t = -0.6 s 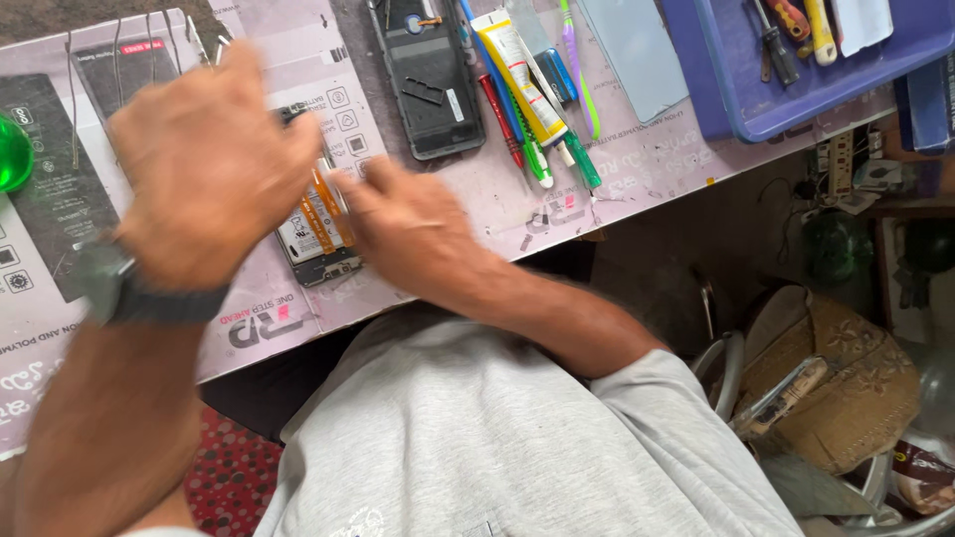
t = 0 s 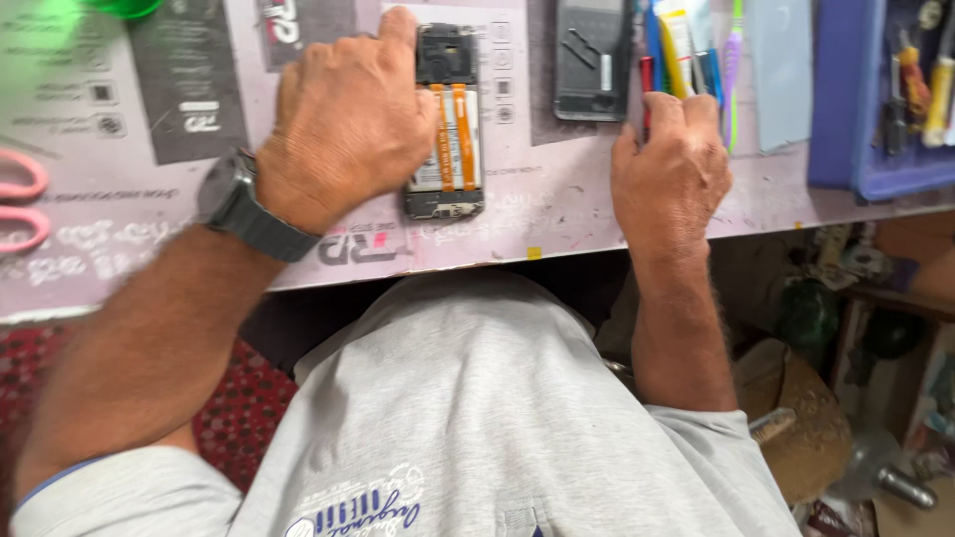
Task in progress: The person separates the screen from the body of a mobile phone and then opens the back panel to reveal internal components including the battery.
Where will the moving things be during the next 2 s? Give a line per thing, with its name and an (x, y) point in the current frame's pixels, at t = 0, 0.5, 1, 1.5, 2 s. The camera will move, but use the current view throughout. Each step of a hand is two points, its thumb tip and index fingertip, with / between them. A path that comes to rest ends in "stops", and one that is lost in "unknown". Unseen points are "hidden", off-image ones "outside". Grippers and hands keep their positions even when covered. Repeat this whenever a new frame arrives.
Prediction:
red-handled screwdriver: (646, 78) (646, 78) (640, 93) (718, 64) (457, 214)
left hand: (404, 87)/(385, 25) (421, 66)/(423, 2) (411, 71)/outside (404, 97)/(401, 24) (399, 130)/(376, 21)
right hand: (626, 127)/(651, 99) (659, 115)/(676, 105) (651, 114)/(669, 115) (704, 85)/(729, 76) (444, 218)/(467, 150)

